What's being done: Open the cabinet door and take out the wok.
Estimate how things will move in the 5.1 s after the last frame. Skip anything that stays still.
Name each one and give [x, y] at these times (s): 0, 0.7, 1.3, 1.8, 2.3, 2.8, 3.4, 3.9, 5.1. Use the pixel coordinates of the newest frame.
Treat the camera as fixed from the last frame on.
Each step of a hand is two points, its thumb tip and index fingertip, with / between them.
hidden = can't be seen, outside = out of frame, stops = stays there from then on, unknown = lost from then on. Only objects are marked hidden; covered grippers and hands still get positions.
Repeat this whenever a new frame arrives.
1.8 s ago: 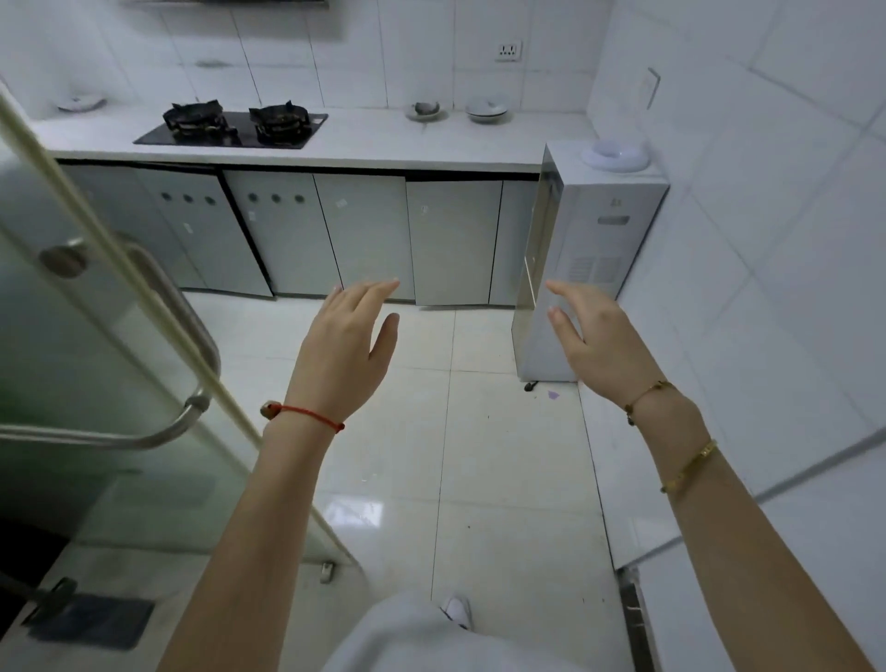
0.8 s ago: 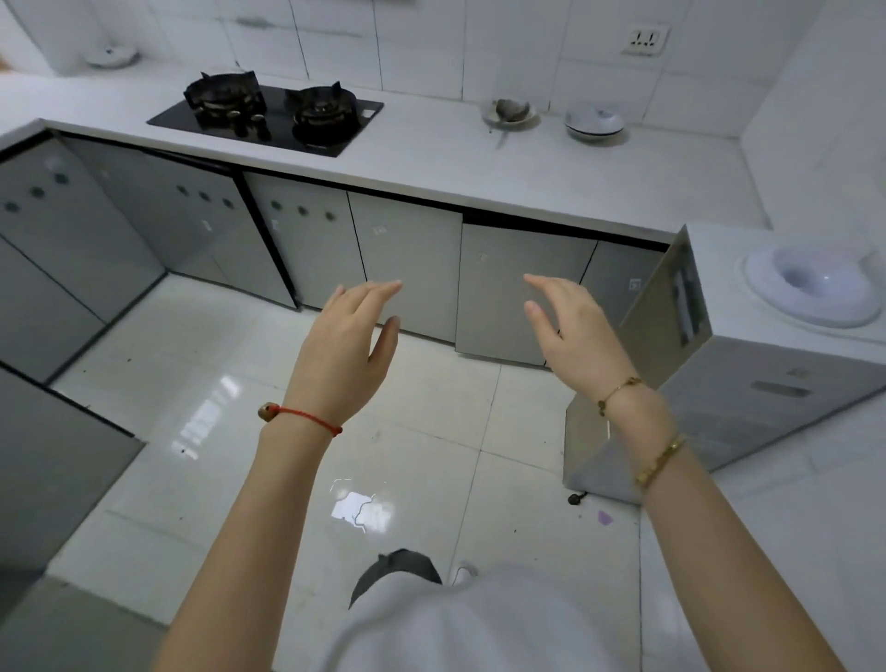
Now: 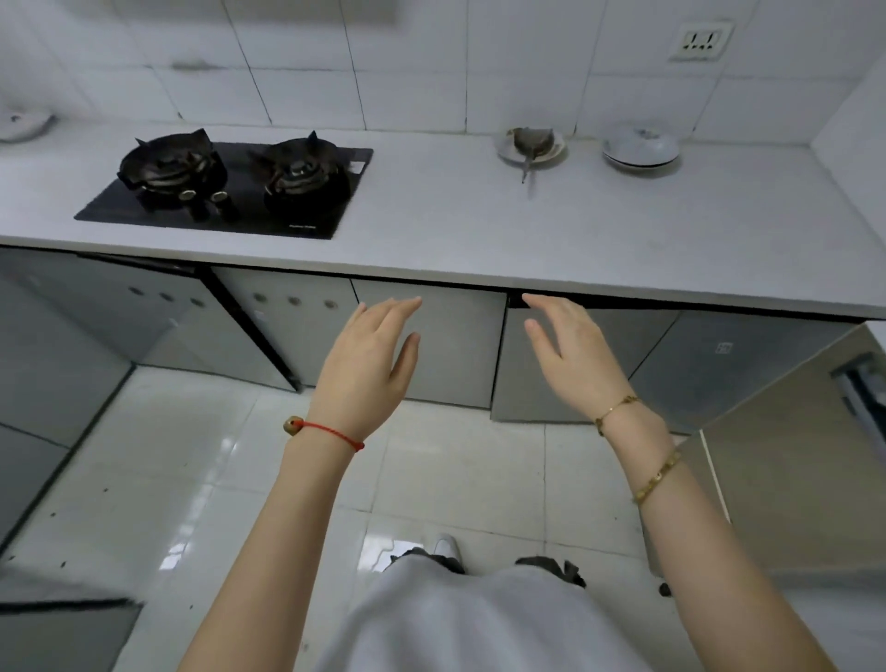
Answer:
grey cabinet door with black trim: [554, 367] [554, 367] [554, 367] [554, 367] [567, 354] [567, 373] [590, 406] [637, 419] [673, 432]
left hand: [411, 336]/[413, 303] [455, 255]/[463, 232] [486, 299]/[489, 288] [503, 329]/[504, 317] [503, 336]/[505, 326] [510, 364]/[511, 355] [547, 423]/[555, 409] [602, 471]/[616, 457] [667, 484]/[691, 455]
right hand: [530, 320]/[527, 296] [554, 264]/[553, 254] [543, 303]/[540, 303] [531, 307]/[523, 312] [523, 304]/[517, 310] [526, 330]/[524, 338] [561, 382]/[568, 390] [639, 430]/[641, 439] [743, 479]/[757, 453]

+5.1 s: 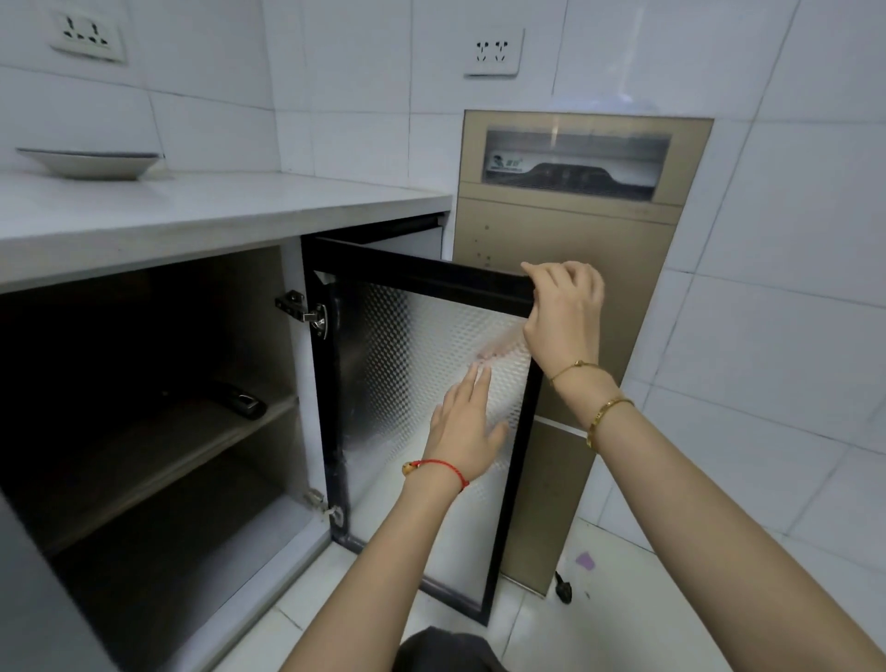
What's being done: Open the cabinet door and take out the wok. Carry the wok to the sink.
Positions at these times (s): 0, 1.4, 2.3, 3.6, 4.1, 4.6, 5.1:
grey cabinet door with black trim: [422, 423] outside stops
black wok with long handle: [131, 353] [91, 354] [116, 358] [189, 215] outside outside hidden
left hand: [504, 418]/[483, 362] [173, 384]/[182, 391] [190, 400]/[201, 412] [359, 454]/[416, 482] [664, 250]/[713, 353] outside/[698, 58] outside
right hand: [549, 304]/[529, 268] [179, 398]/[194, 407] [186, 426]/[186, 430] [343, 502]/[348, 577] unknown

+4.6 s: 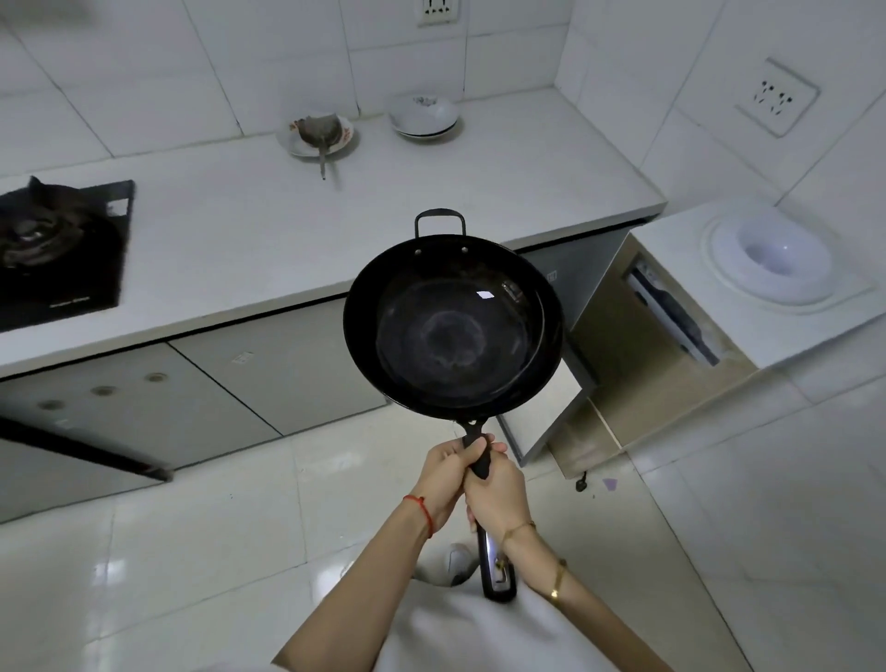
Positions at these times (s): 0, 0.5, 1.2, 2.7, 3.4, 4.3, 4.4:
black wok with long handle: [454, 328] [402, 314] [267, 358] outside outside outside outside
left hand: [484, 442]/[497, 444] [460, 420]/[472, 417] [369, 441]/[379, 431] outside outside outside outside
right hand: [472, 460]/[461, 470] [454, 439]/[446, 450] [366, 466]/[362, 480] outside outside outside outside

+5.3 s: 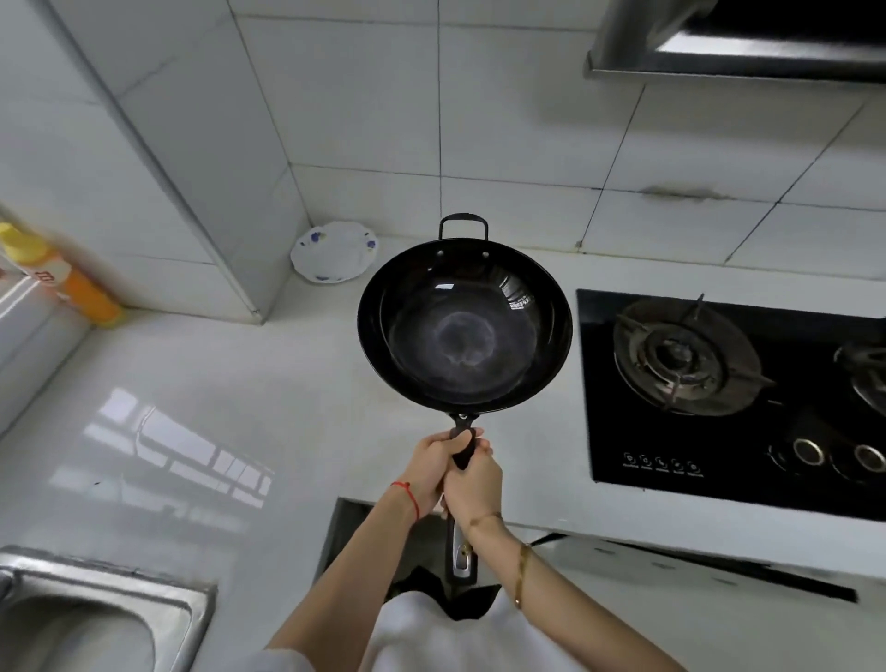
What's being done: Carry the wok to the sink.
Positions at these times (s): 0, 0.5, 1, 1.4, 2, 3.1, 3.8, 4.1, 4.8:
left hand: [470, 438]/[483, 437] [466, 424]/[478, 425] [462, 426]/[476, 428] [464, 432]/[477, 431] [436, 400]/[431, 394] [418, 400]/[409, 368] [453, 433]/[458, 444] [461, 432]/[468, 446] [460, 435]/[471, 438]
right hand: [453, 452]/[452, 446] [451, 436]/[449, 430] [445, 438]/[443, 434] [448, 442]/[446, 445] [466, 412]/[474, 421] [504, 400]/[511, 372] [454, 447]/[463, 456] [440, 449]/[440, 454] [445, 443]/[444, 446]

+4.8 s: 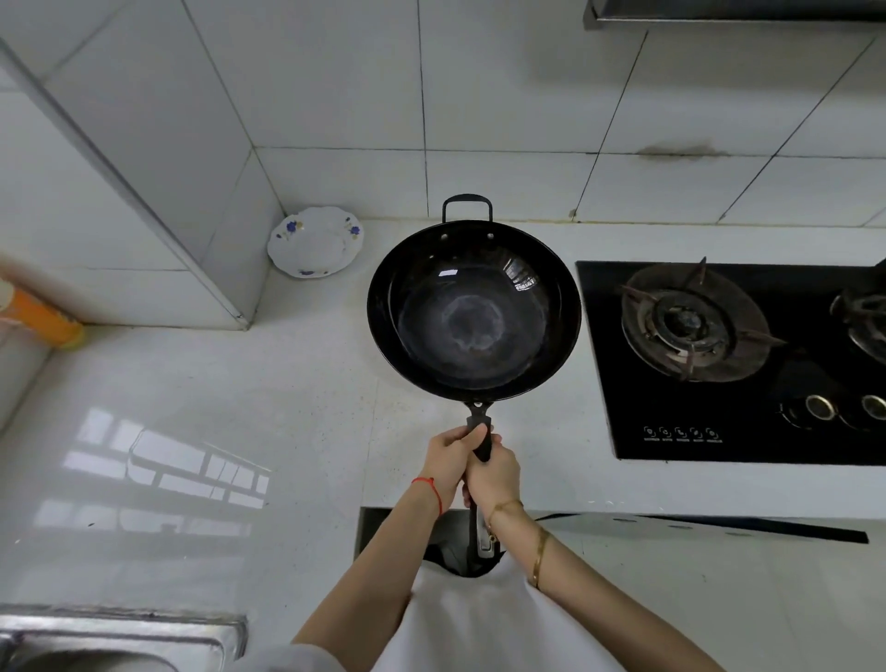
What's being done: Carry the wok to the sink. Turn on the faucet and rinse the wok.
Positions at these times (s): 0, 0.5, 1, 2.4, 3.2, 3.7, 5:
black wok with long handle: [473, 312] [406, 318] [315, 450] outside outside outside outside
left hand: [484, 432]/[495, 433] [449, 449]/[462, 450] [446, 569]/[464, 564] outside outside outside outside
right hand: [468, 441]/[466, 444] [438, 469]/[435, 473] [442, 587]/[437, 594] outside outside outside outside

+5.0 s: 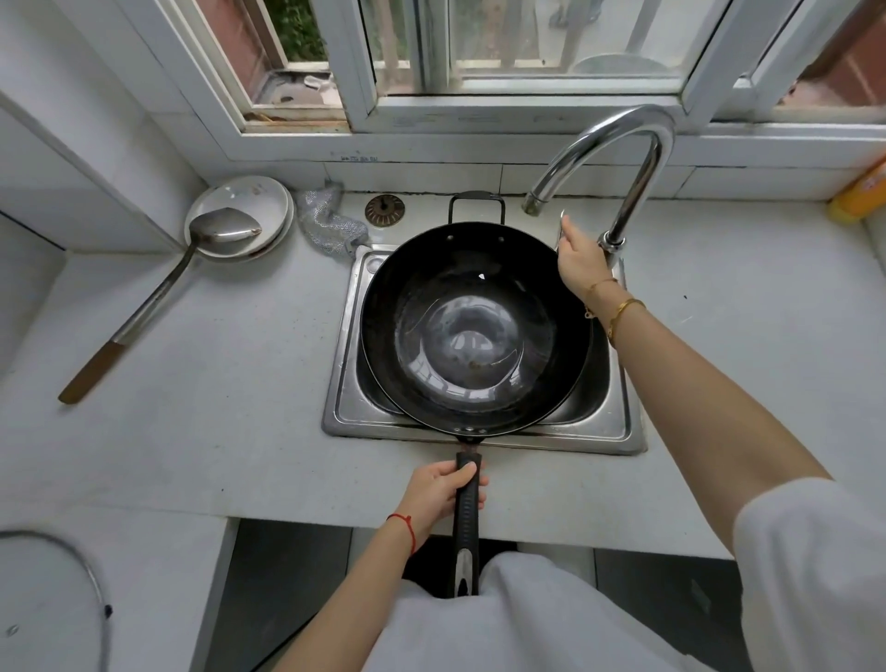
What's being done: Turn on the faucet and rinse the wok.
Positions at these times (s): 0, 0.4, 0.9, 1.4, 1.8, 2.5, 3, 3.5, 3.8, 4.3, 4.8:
black wok with long handle: [475, 330] [475, 330] [475, 331] [473, 332] [471, 338] [471, 342] [469, 344] [460, 324] [455, 332] [447, 339] [430, 325]
chrome faucet lever: [565, 238] [558, 240] [555, 241] [568, 257] stops
left hand: [475, 469]/[482, 469] [474, 470]/[481, 471] [474, 469]/[481, 471] [474, 467]/[483, 471] [475, 470]/[481, 471] [477, 470]/[491, 479] [486, 477]/[503, 482] [488, 469]/[495, 480] [484, 468]/[495, 480] [485, 478]/[495, 484] [476, 471]/[482, 483]
right hand: [564, 239]/[565, 218] [557, 239]/[554, 218] [554, 239]/[553, 219] [556, 339]/[550, 356] [461, 496]/[477, 510] [460, 483]/[449, 507] [470, 493]/[464, 506] [470, 490]/[459, 506] [466, 488]/[459, 511] [468, 500]/[463, 524] [462, 491]/[455, 515]

